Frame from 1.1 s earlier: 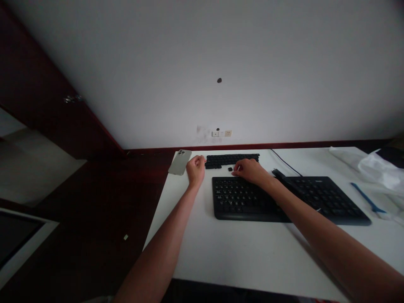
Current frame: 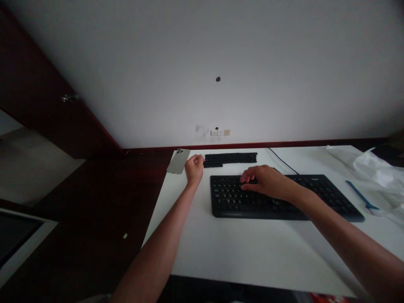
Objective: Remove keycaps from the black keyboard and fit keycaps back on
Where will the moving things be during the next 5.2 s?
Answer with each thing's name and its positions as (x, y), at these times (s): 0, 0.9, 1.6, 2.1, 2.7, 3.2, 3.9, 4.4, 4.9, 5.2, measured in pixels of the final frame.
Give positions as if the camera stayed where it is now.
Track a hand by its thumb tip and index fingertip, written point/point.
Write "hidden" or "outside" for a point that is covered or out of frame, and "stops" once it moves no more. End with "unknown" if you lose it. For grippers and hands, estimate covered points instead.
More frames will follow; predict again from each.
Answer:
small black keycap: hidden (232, 169) (225, 166) stops
small black keycap: hidden hidden hidden hidden hidden hidden hidden (246, 189) (243, 169) (237, 168)
right hand: (242, 186)/(241, 184) (238, 170)/(233, 169) (228, 167)/(229, 167) (231, 168)/(232, 169) (254, 202)/(250, 200) (251, 184)/(251, 191) (248, 189)/(248, 189) (248, 189)/(246, 188) (246, 170)/(241, 167) (242, 169)/(238, 166)

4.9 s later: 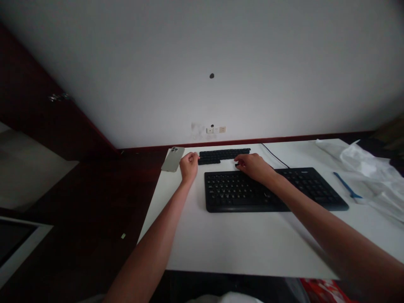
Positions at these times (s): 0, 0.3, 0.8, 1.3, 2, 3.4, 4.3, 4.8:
small black keycap: (237, 165) (232, 164) (225, 162) (222, 161) stops
long black spacebar keycap: (274, 175) (274, 175) (274, 175) (274, 175) (304, 177) (300, 176) stops
right hand: (239, 166)/(235, 163) (236, 165)/(232, 162) (228, 163)/(228, 164) (232, 160)/(233, 161) (295, 178)/(287, 172) (240, 167)/(240, 170) (239, 166)/(236, 164) (240, 167)/(234, 163)

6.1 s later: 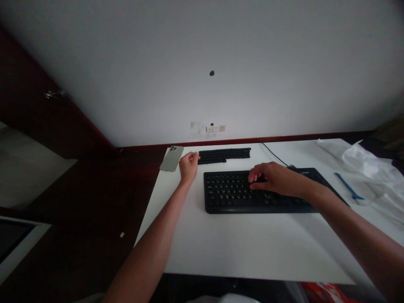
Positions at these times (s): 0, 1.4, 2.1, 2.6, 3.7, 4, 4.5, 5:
small black keycap: hidden hidden hidden hidden (246, 165) (246, 165) (241, 162) (231, 160)
right hand: (250, 185)/(249, 183) (233, 163)/(233, 164) (227, 162)/(231, 162) (263, 194)/(260, 192) (254, 163)/(252, 163) (250, 165)/(248, 164) (244, 164)/(244, 165) (234, 161)/(234, 163)

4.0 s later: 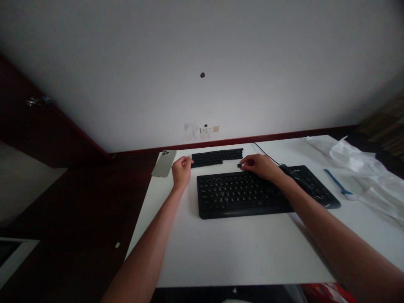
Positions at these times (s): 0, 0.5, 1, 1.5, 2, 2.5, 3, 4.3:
small black keycap: (239, 166) (235, 164) (225, 162) (224, 162) (224, 162) (224, 162) (224, 162) hidden
small black keycap: hidden hidden hidden hidden (253, 170) (238, 165) (237, 165) (228, 161)
right hand: (243, 167)/(241, 165) (238, 165)/(238, 166) (227, 163)/(228, 165) (257, 183)/(256, 182) (254, 169)/(253, 171) (241, 161)/(244, 165) (238, 167)/(239, 166) (261, 174)/(261, 174)

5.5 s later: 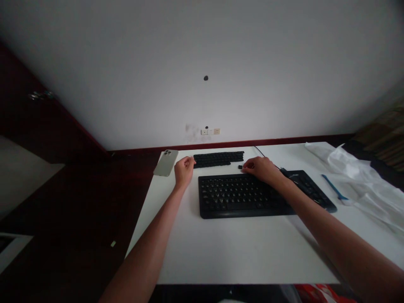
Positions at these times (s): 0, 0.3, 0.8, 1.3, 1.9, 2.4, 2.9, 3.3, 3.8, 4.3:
small black keycap: (241, 167) (234, 165) stops
long black spacebar keycap: (297, 182) (297, 182) (297, 182) (296, 180) (300, 170) (266, 163) (263, 171) (264, 176) (264, 196) (263, 193)
left hand: (192, 158)/(195, 165) (192, 158)/(195, 165) (193, 158)/(195, 165) (193, 158)/(194, 163) (203, 161)/(198, 169) (236, 183)/(228, 176) (243, 188)/(232, 191) (252, 196)/(238, 201) (251, 195)/(242, 187) (252, 195)/(245, 189)
right hand: (243, 169)/(244, 169) (236, 166)/(238, 166) (235, 164)/(235, 165) (270, 160)/(272, 162) (286, 162)/(285, 160) (268, 162)/(267, 162) (264, 166)/(258, 167) (261, 168)/(255, 169) (256, 184)/(245, 181) (250, 186)/(245, 190)

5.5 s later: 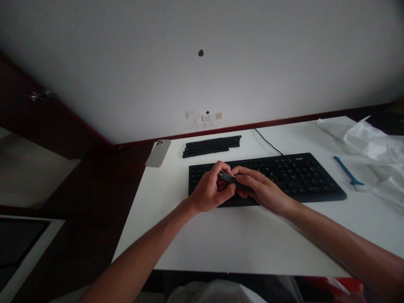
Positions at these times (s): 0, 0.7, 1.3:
long black spacebar keycap: (237, 183) (248, 165) (300, 139)
left hand: (237, 187)/(230, 178) (224, 171)/(215, 165) (178, 146)/(175, 151)
right hand: (235, 177)/(231, 179) (247, 162)/(244, 160) (300, 143)/(299, 138)

